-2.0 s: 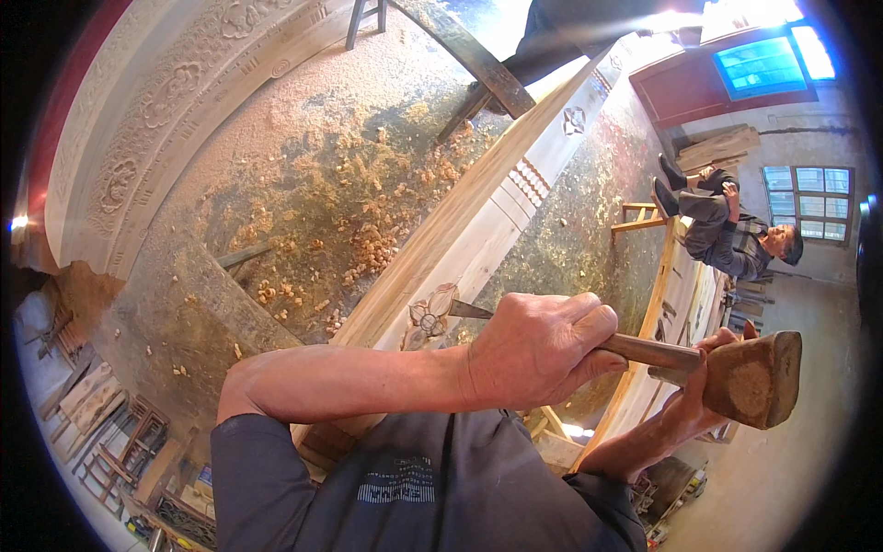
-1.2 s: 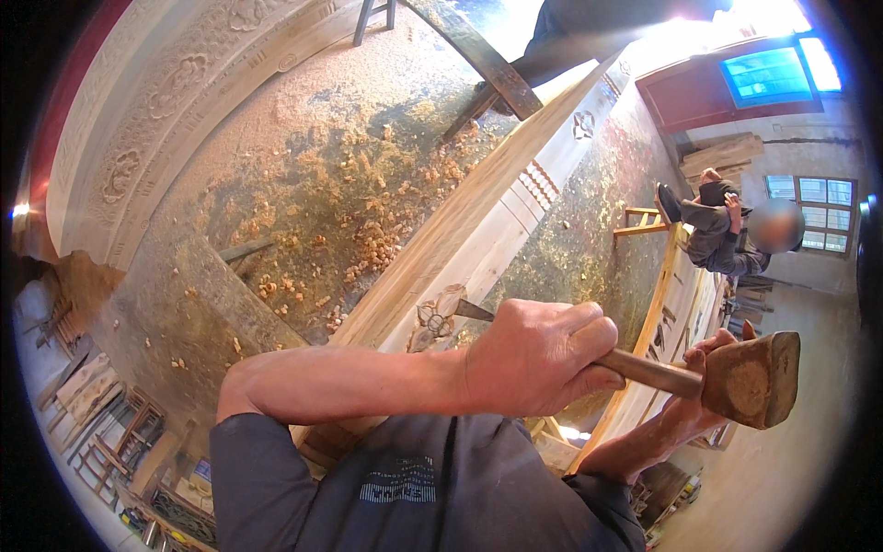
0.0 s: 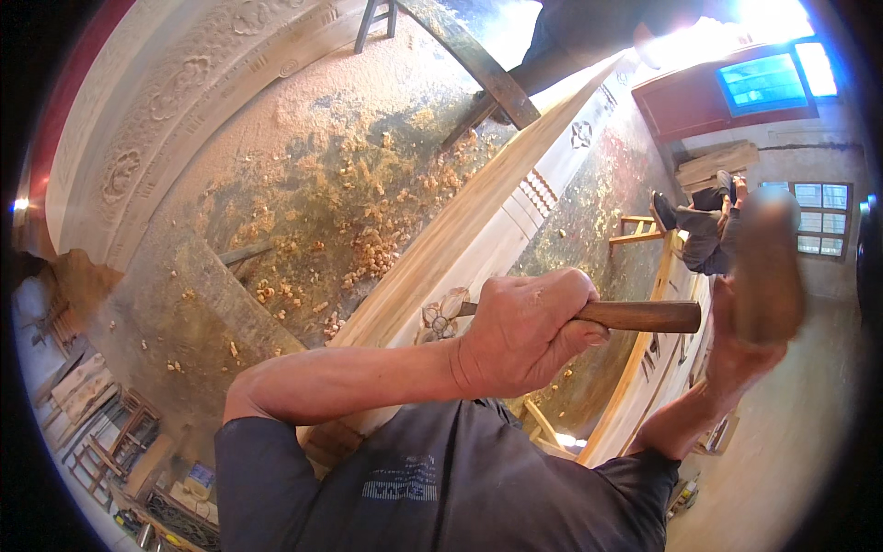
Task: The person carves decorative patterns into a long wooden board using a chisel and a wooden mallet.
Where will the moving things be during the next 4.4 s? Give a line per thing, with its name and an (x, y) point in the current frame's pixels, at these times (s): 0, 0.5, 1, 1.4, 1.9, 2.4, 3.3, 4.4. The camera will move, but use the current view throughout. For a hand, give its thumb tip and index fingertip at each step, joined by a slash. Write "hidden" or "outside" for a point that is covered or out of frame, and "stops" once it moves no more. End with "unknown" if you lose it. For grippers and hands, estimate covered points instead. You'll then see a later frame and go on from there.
wooden mallet: (763, 276) (802, 338) (650, 302) (601, 316) (607, 314) (612, 303) (789, 332) (578, 331)
wooden-handled chisel: (579, 313) (582, 313) (558, 421) (561, 382) (566, 375) (568, 363) (585, 304) (369, 273)
left hand: (610, 339)/(579, 308) (606, 337)/(580, 311) (573, 469)/(567, 426) (586, 420)/(575, 377) (588, 412)/(577, 371) (599, 398)/(583, 358) (608, 323)/(583, 299) (401, 323)/(411, 282)
right hand: (728, 280)/(771, 252) (750, 307)/(786, 268) (612, 319)/(628, 306) (566, 332)/(579, 327) (576, 330)/(586, 325) (578, 324)/(589, 319) (750, 293)/(775, 266) (550, 341)/(557, 337)

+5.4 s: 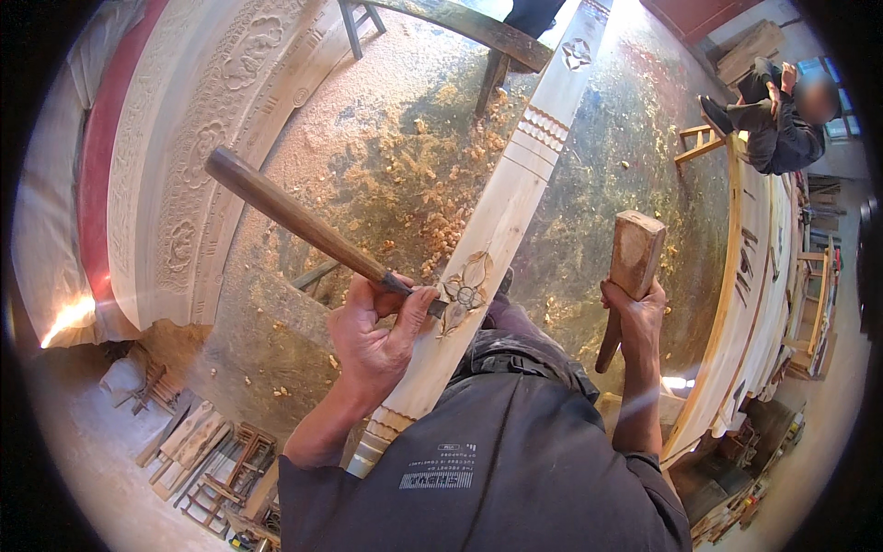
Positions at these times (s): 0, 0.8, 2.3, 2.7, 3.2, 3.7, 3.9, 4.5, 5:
wooden mallet: (633, 262) (637, 252) outside (587, 106) (617, 309) (666, 358) (681, 372) (658, 328) (666, 330)
wooden-handled chisel: (327, 239) (325, 242) hidden hidden (647, 293) stops
left hand: (421, 293)/(402, 283) (424, 293)/(407, 288) (474, 271)/(494, 243) (476, 279)/(498, 246) (519, 264)/(520, 244) (682, 294)/(682, 291) (685, 309)/(682, 306) (646, 287)/(641, 286) (644, 284)/(640, 283)
right hand: (607, 284)/(613, 279) (611, 273)/(620, 262) (527, 49)/outside (592, 144)/(597, 106) (615, 329)/(616, 316) (660, 364)/(660, 366) (676, 376)/(679, 377) (655, 340)/(665, 328) (662, 338)/(669, 331)

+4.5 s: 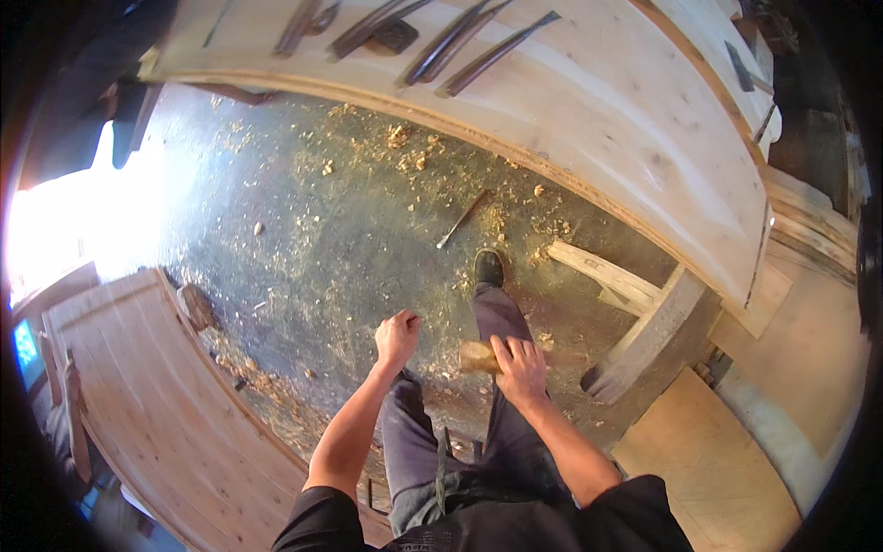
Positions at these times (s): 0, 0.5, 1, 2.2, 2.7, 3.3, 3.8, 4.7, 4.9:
wooden mallet: (486, 357) (500, 339) (503, 334) (498, 354) outside outside outside outside outside
wooden-handled chisel: (464, 219) (464, 219) hidden (258, 437) outside outside outside outside outside
left hand: (417, 319)/(415, 319) (444, 223)/(442, 224) (449, 230)/(445, 230) (255, 421)/(264, 404) (309, 551)/(325, 535) outside outside outside outside
right hand: (508, 362)/(497, 335) (512, 350)/(510, 317) (517, 349)/(517, 314) (492, 394)/(492, 364) outside/(253, 535) outside outside outside outside

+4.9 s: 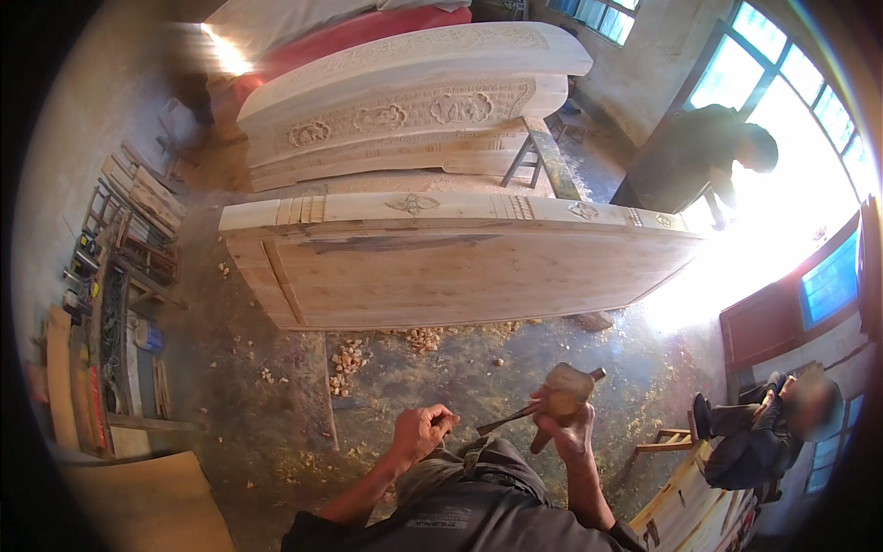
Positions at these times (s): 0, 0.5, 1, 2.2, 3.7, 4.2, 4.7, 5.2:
wooden mallet: (561, 397) (463, 312) (539, 264) (524, 269) (478, 95) (483, 85) (575, 54) (549, 78)
wooden-handled chisel: (535, 407) (475, 292) (310, 165) (363, 149) (426, 180) (437, 140) (446, 141) (451, 140)
left hand: (462, 421)/(456, 422) (445, 346)/(447, 332) (347, 172)/(343, 171) (391, 177)/(387, 171) (411, 195)/(415, 180) (457, 143)/(432, 163) (468, 143)/(446, 163) (470, 140)/(441, 161)
right hand: (536, 420)/(540, 396) (457, 339)/(452, 300) (512, 274)/(521, 260) (494, 268)/(512, 258) (487, 108)/(484, 63) (491, 92)/(500, 59) (554, 79)/(570, 63) (535, 86)/(550, 69)

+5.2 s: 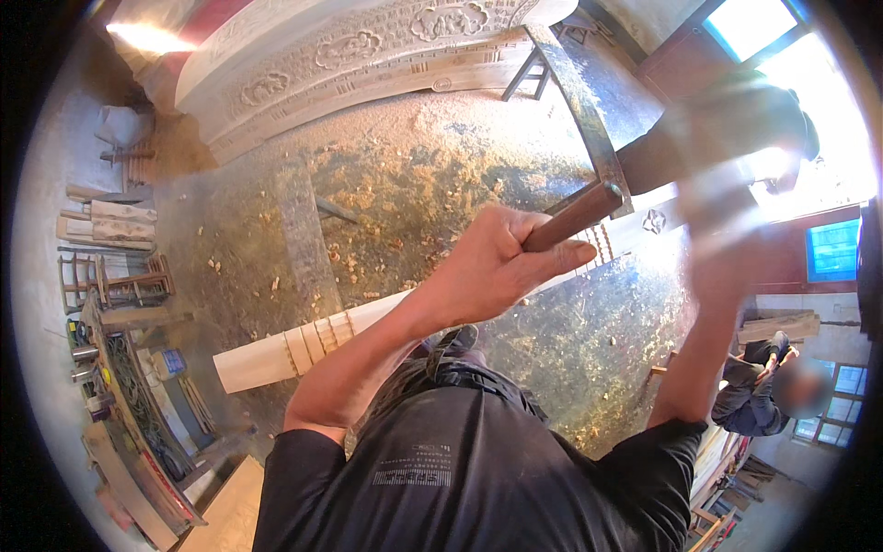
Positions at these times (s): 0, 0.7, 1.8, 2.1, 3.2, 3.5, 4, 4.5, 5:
wooden mallet: (720, 159) (658, 255) (792, 191) (692, 80) (680, 183) (683, 187) (666, 181) (656, 138) (528, 145)
wooden-handled chisel: (545, 236) (388, 211) (492, 241) (501, 241) (377, 220) (381, 217) (389, 222) (434, 241) (442, 241)
left hand: (584, 250)/(533, 281) (437, 181)/(419, 246) (542, 251)/(500, 284) (543, 253)/(503, 287) (420, 191)/(406, 253) (427, 192)/(412, 254) (435, 199)/(417, 258) (492, 233)/(450, 275) (501, 245)/(453, 283)
right hand: (700, 171)/(717, 129) (608, 272)/(628, 246) (749, 186)/(756, 136) (692, 150)/(714, 94) (620, 216)/(646, 197) (622, 224)/(649, 203) (609, 219)/(641, 190) (609, 193)/(645, 147) (590, 140)/(586, 61)

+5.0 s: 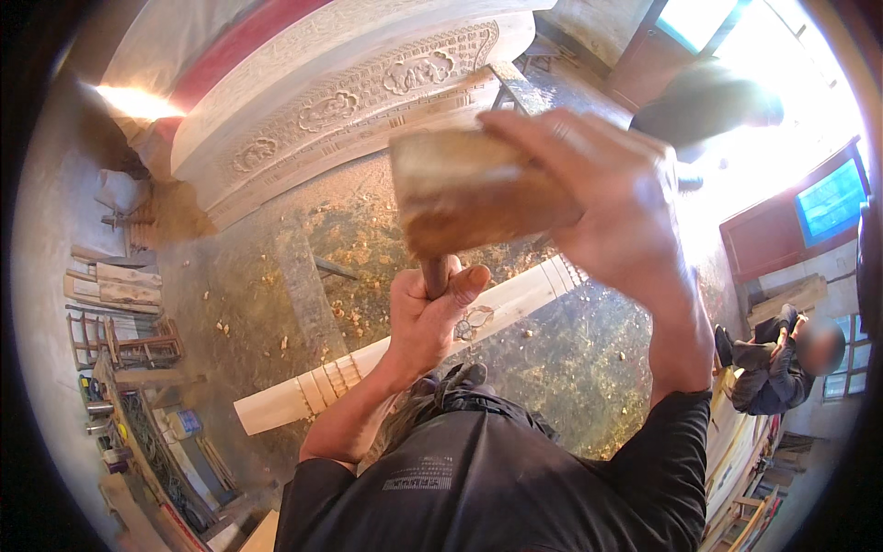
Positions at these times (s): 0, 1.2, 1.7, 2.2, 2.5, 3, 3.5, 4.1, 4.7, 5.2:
wooden mallet: (490, 189) (633, 307) (635, 346) (635, 345) (632, 347) (631, 348) (639, 351) (733, 393) (795, 365) (776, 387)
wooden-handled chisel: (436, 276) (541, 404) (525, 394) (527, 412) (528, 406) (529, 405) (535, 398) (546, 361) stops
left hand: (484, 274)/(450, 311) (560, 437)/(586, 386) (545, 414)/(587, 399) (547, 433)/(587, 416) (548, 427)/(586, 409) (548, 428)/(589, 406) (560, 422)/(589, 395) (567, 395)/(574, 341) stops
right hand: (544, 175)/(525, 110) (605, 323)/(613, 306) (605, 360)/(615, 343) (602, 359)/(614, 344) (599, 363)/(610, 350) (598, 364)/(610, 351) (608, 369)/(620, 354) (703, 364)/(717, 341) (810, 367)/(825, 333) (736, 377)/(768, 332)

